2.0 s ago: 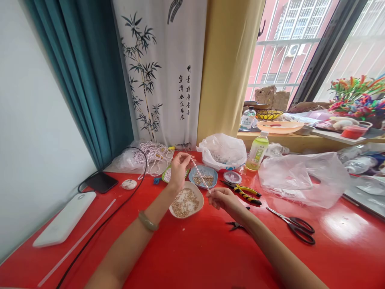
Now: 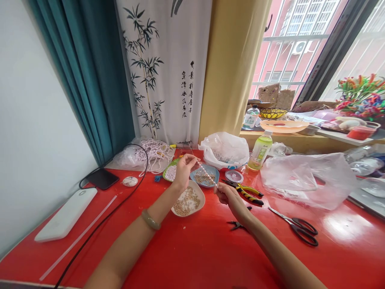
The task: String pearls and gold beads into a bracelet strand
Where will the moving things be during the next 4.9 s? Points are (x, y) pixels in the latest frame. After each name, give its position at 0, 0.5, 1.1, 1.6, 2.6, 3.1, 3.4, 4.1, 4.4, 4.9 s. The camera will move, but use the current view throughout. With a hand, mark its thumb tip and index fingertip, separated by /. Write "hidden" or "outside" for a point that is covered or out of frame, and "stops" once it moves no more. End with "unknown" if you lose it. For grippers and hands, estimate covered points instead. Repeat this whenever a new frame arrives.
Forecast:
pearl and gold bead strand: (208, 175) (209, 176) (211, 177) (212, 179) (214, 180) (216, 183) (216, 184) (217, 188) (219, 190) (222, 195)
left hand: (198, 159)/(195, 159) (200, 160)/(197, 161) (202, 161)/(200, 163) (203, 163)/(201, 164) (209, 167)/(206, 168) (210, 169)/(207, 171) (211, 169)/(207, 171) (213, 170)/(209, 173) (214, 172)/(211, 174) (215, 175)/(213, 177)

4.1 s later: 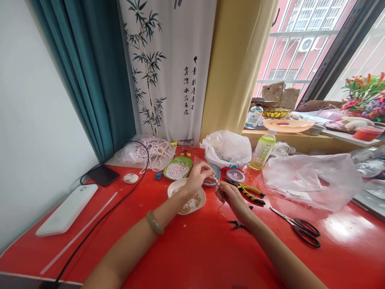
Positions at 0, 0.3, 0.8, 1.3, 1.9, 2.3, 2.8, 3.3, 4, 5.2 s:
pearl and gold bead strand: (219, 187) (221, 189) (223, 194) (225, 198) (228, 201) (229, 204) (224, 201) (223, 196) (215, 192) (216, 198)
left hand: (215, 169)/(211, 172) (216, 171)/(212, 173) (217, 174)/(214, 175) (220, 175)/(216, 176) (222, 176)/(218, 177) (221, 176)/(217, 178) (223, 192)/(222, 193) (211, 184)/(212, 184) (180, 176)/(182, 174) (217, 184)/(216, 182)
right hand: (219, 186)/(218, 194) (221, 184)/(217, 192) (221, 184)/(219, 192) (222, 185)/(226, 194) (221, 184)/(227, 196) (220, 181)/(228, 196) (219, 182)/(215, 181) (224, 178)/(223, 176) (213, 187)/(216, 192) (216, 186)/(217, 191)

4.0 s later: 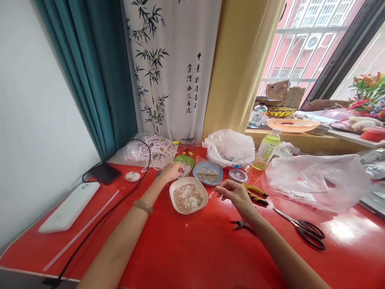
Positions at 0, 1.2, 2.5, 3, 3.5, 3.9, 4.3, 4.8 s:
pearl and gold bead strand: (218, 192) (219, 198) (218, 200) (217, 199) (217, 200) (217, 201) (217, 200) (216, 196)
left hand: (182, 175)/(183, 173) (219, 184)/(219, 182) (218, 185)/(216, 183) (218, 184)/(216, 183) (220, 186)/(217, 184) (219, 187)/(217, 186) (218, 187)/(216, 186) (215, 183)/(215, 181)

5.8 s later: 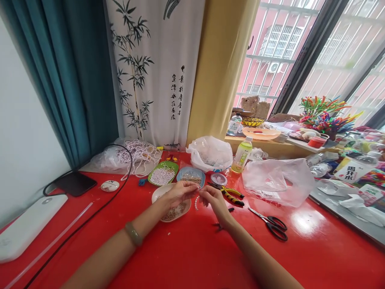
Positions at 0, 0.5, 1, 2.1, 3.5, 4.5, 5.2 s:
left hand: (198, 188)/(198, 188) (199, 187)/(199, 187) (198, 180)/(200, 180) (183, 193)/(182, 192) (193, 187)/(193, 183) (195, 188)/(195, 186) (202, 189)/(203, 190)
right hand: (200, 191)/(201, 198) (199, 189)/(198, 193) (199, 191)/(198, 195) (202, 187)/(202, 191) (197, 195)/(198, 201) (196, 193)/(197, 200) (204, 186)/(203, 189)

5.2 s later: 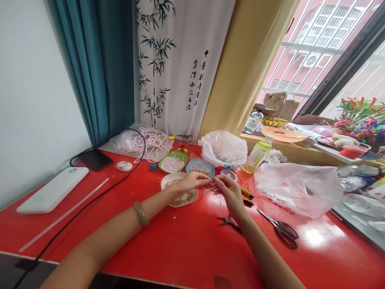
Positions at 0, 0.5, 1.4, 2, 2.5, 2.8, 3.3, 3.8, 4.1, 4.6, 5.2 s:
pearl and gold bead strand: (212, 189) (214, 192) (198, 175) (197, 173) (194, 174) (196, 169) (195, 167) (195, 170) (195, 167) (193, 168) (196, 171)
left hand: (213, 182)/(214, 183) (214, 186)/(212, 185) (192, 155)/(191, 156) (190, 152)/(189, 152) (191, 150)/(189, 151) (187, 147)/(187, 148) (188, 146)/(186, 147) (188, 147)/(187, 145) (186, 144)/(186, 143) (184, 146)/(183, 146) (186, 151)/(184, 150)
right hand: (215, 179)/(213, 182) (224, 175)/(221, 173) (207, 189)/(203, 189) (208, 185)/(205, 190) (211, 184)/(207, 184) (212, 186)/(206, 184) (208, 188)/(203, 188) (206, 188)/(205, 192) (206, 189)/(207, 193) (206, 190)/(203, 191) (207, 191)/(203, 195)

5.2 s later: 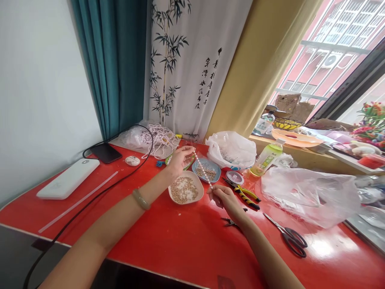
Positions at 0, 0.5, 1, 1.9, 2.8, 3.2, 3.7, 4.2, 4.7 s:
pearl and gold bead strand: (203, 170) (205, 169) (207, 171) (208, 170) (209, 173) (211, 173) (212, 174) (213, 175) (214, 177)
left hand: (194, 150)/(193, 149) (195, 150)/(193, 149) (196, 153)/(194, 152) (197, 154)/(194, 154) (200, 156)/(196, 156) (202, 158)/(197, 158) (203, 159)/(199, 159) (205, 161)/(201, 162) (207, 162)/(202, 163)
right hand: (214, 191)/(210, 195) (216, 187)/(212, 195) (218, 192)/(216, 199) (220, 188)/(217, 193) (218, 189)/(217, 196) (220, 185)/(215, 192) (221, 184)/(215, 188) (221, 185)/(216, 190) (220, 188)/(216, 190)

